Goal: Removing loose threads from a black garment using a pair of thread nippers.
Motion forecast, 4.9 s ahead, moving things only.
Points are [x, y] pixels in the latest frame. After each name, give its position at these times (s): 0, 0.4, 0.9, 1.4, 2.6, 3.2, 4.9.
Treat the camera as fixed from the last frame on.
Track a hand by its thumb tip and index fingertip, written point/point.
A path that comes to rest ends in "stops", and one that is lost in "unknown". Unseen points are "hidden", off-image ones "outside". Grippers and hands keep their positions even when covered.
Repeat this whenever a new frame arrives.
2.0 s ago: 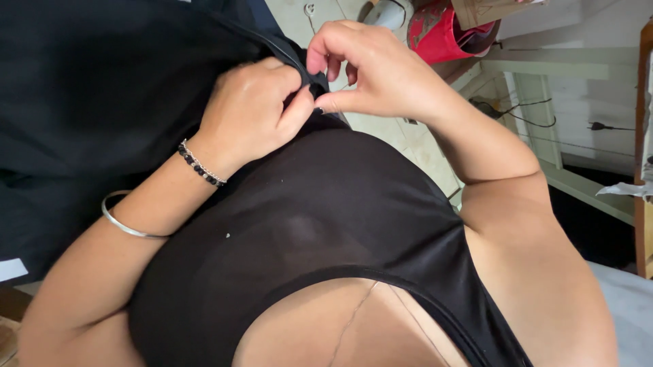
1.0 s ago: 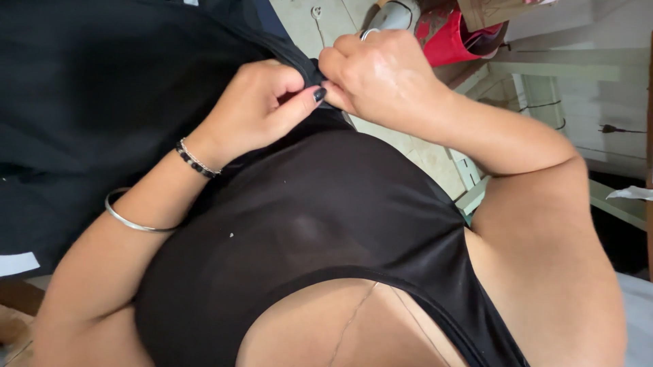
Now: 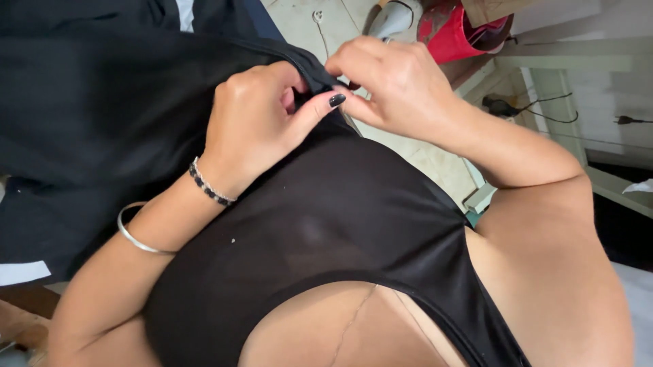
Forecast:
black zippered garment: [153, 102] [151, 98] [144, 104] [161, 109] [128, 104] [147, 104] [71, 71]
left hand: [333, 98]/[287, 109] [309, 87]/[277, 110] [315, 103]/[274, 116] [304, 121]/[269, 141] [285, 87]/[255, 112] [278, 124]/[247, 143] [236, 45]/[232, 92]
right hand: [339, 85]/[338, 69] [339, 81]/[334, 51] [312, 91]/[345, 80] [364, 65]/[386, 55] [294, 90]/[324, 60] outside unknown

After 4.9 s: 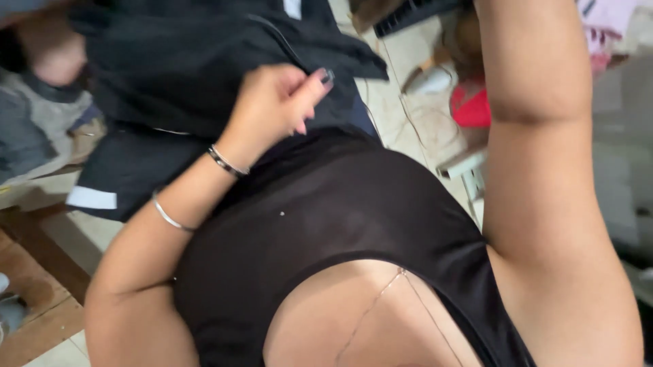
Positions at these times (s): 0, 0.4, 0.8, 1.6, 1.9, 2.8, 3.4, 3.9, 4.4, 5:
black zippered garment: [204, 71] [215, 78] [212, 82] [228, 94] [227, 99] [220, 110] [219, 107] [220, 106] [221, 106] [229, 105]
blue-handled thread nippers: hidden hidden [402, 87] [417, 92] [418, 89] [391, 110] [391, 105] [384, 105] stops
left hand: [326, 79]/[310, 113] [306, 72]/[311, 93] [301, 71]/[299, 99] [354, 103]/[344, 118] [352, 106]/[338, 123] [348, 103]/[343, 109] [338, 97]/[337, 94] [341, 100]/[337, 104] [349, 103]/[335, 119] [348, 108]/[326, 131]

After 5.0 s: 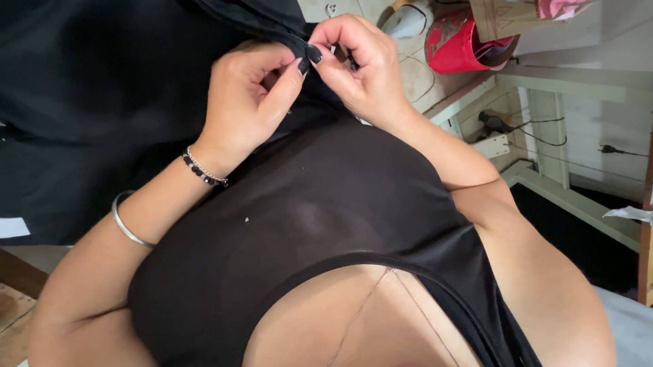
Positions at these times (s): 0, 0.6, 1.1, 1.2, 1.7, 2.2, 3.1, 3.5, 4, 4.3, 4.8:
blue-handled thread nippers: [351, 59] [367, 69] [378, 70] [380, 62] [356, 74] [360, 43] [363, 48] [361, 54] [404, 52] [378, 68] [378, 45]
left hand: [304, 61]/[280, 94] [293, 70]/[301, 82] [283, 69]/[285, 85] [294, 73]/[297, 83] [296, 58]/[293, 79] [306, 55]/[302, 75] [309, 60]/[302, 76] [311, 63]/[304, 81] [314, 54]/[309, 80] stops
right hand: [320, 47]/[316, 51] [324, 54]/[314, 42] [334, 55]/[329, 59] [337, 46]/[331, 47] [311, 57]/[309, 52] [317, 41]/[318, 46] [329, 53]/[328, 56] [331, 54]/[329, 54] [340, 53]/[347, 36] [329, 49]/[323, 46] [330, 46]/[332, 47]

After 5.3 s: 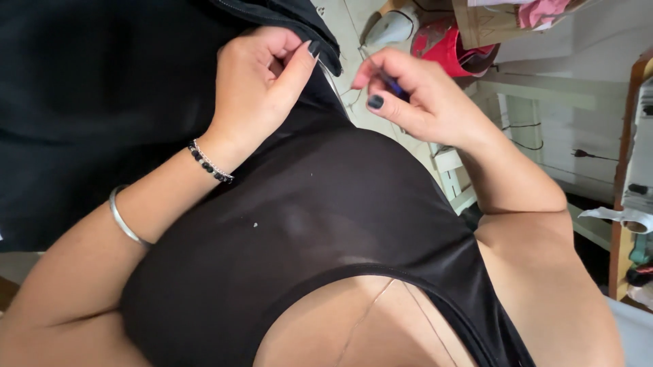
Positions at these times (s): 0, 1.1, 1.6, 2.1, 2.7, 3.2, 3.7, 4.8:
black zippered garment: [138, 73] [148, 91] [148, 88] [148, 86] [147, 77] [143, 73] [144, 68] [150, 66]
blue-handled thread nippers: [393, 86] [348, 76] [346, 74] [345, 75] [360, 62] [349, 63] [357, 52] [345, 84]
left hand: [310, 47]/[304, 71] [313, 50]/[304, 73] [315, 54]/[306, 74] [314, 55]/[306, 74] [312, 63]/[305, 82] [308, 71]/[299, 87] [313, 70]/[308, 84] [309, 59]/[298, 88]
right hand: [372, 92]/[361, 84] [351, 73]/[347, 102] [349, 72]/[350, 102] [348, 75]/[353, 101] [331, 63]/[332, 56] [337, 68]/[335, 54] [332, 57]/[334, 56] [354, 91]/[340, 97]

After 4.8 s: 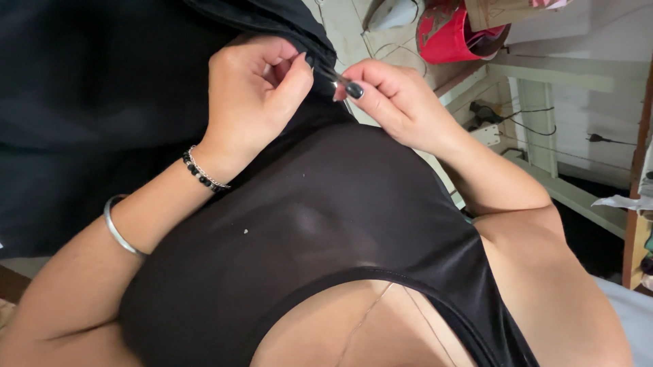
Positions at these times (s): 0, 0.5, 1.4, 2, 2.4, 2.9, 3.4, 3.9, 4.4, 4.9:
black zippered garment: [138, 73] [137, 76] [139, 73] [138, 73] [136, 72] [137, 73] [138, 67] [125, 47] [123, 43] [116, 55]
blue-handled thread nippers: [342, 82] [338, 75] [337, 71] [335, 74] [341, 77] [343, 60] [334, 63] [354, 50] [365, 48] [340, 84]
left hand: [303, 58]/[292, 89] [303, 59]/[293, 88] [299, 65]/[295, 91] [299, 66]/[299, 91] [299, 68]/[294, 92] [300, 69]/[289, 93] [298, 72]/[282, 94] [304, 58]/[297, 80] [295, 60]/[288, 87] [295, 57]/[290, 84]
right hand: [351, 89]/[337, 95] [347, 79]/[337, 92] [342, 75]/[334, 95] [343, 75]/[335, 92] [346, 85]/[348, 96] [333, 68]/[323, 55] [330, 61]/[321, 49] [326, 57]/[324, 45] [342, 56]/[343, 41] [353, 88]/[336, 94]

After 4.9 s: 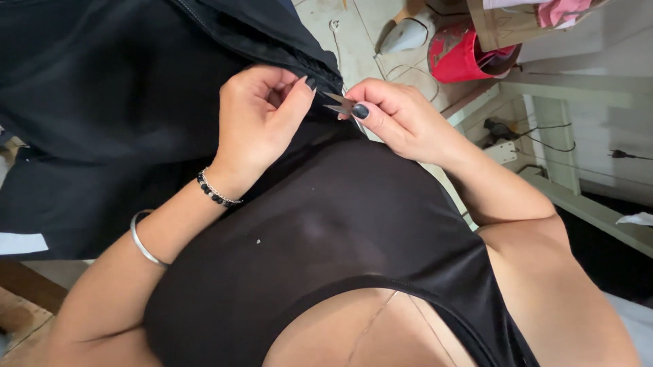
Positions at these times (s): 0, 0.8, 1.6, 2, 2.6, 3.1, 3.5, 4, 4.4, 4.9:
black zippered garment: [153, 84] [156, 89] [153, 84] [151, 88] [158, 86] [152, 81] [147, 88] [143, 88] [148, 91] [139, 90]
blue-handled thread nippers: [347, 105] [342, 100] [356, 82] [343, 78] [350, 69] [347, 85] [338, 92] [335, 89] [336, 93] [328, 114]
left hand: [306, 82]/[302, 106] [306, 86]/[299, 113] [313, 88]/[304, 112] [310, 88]/[300, 112] [308, 91]/[297, 116] [316, 103]/[274, 133] [295, 108]/[280, 118] [291, 105]/[273, 117] [292, 106]/[269, 122] [291, 101]/[270, 120]
right hand: [358, 108]/[344, 114] [350, 104]/[339, 113] [330, 86]/[323, 79] [329, 83]/[325, 76] [327, 76]/[323, 74] [316, 118]/[323, 99] [313, 111]/[322, 99] [311, 102]/[320, 98] [309, 114]/[312, 108] [299, 124]/[309, 109]

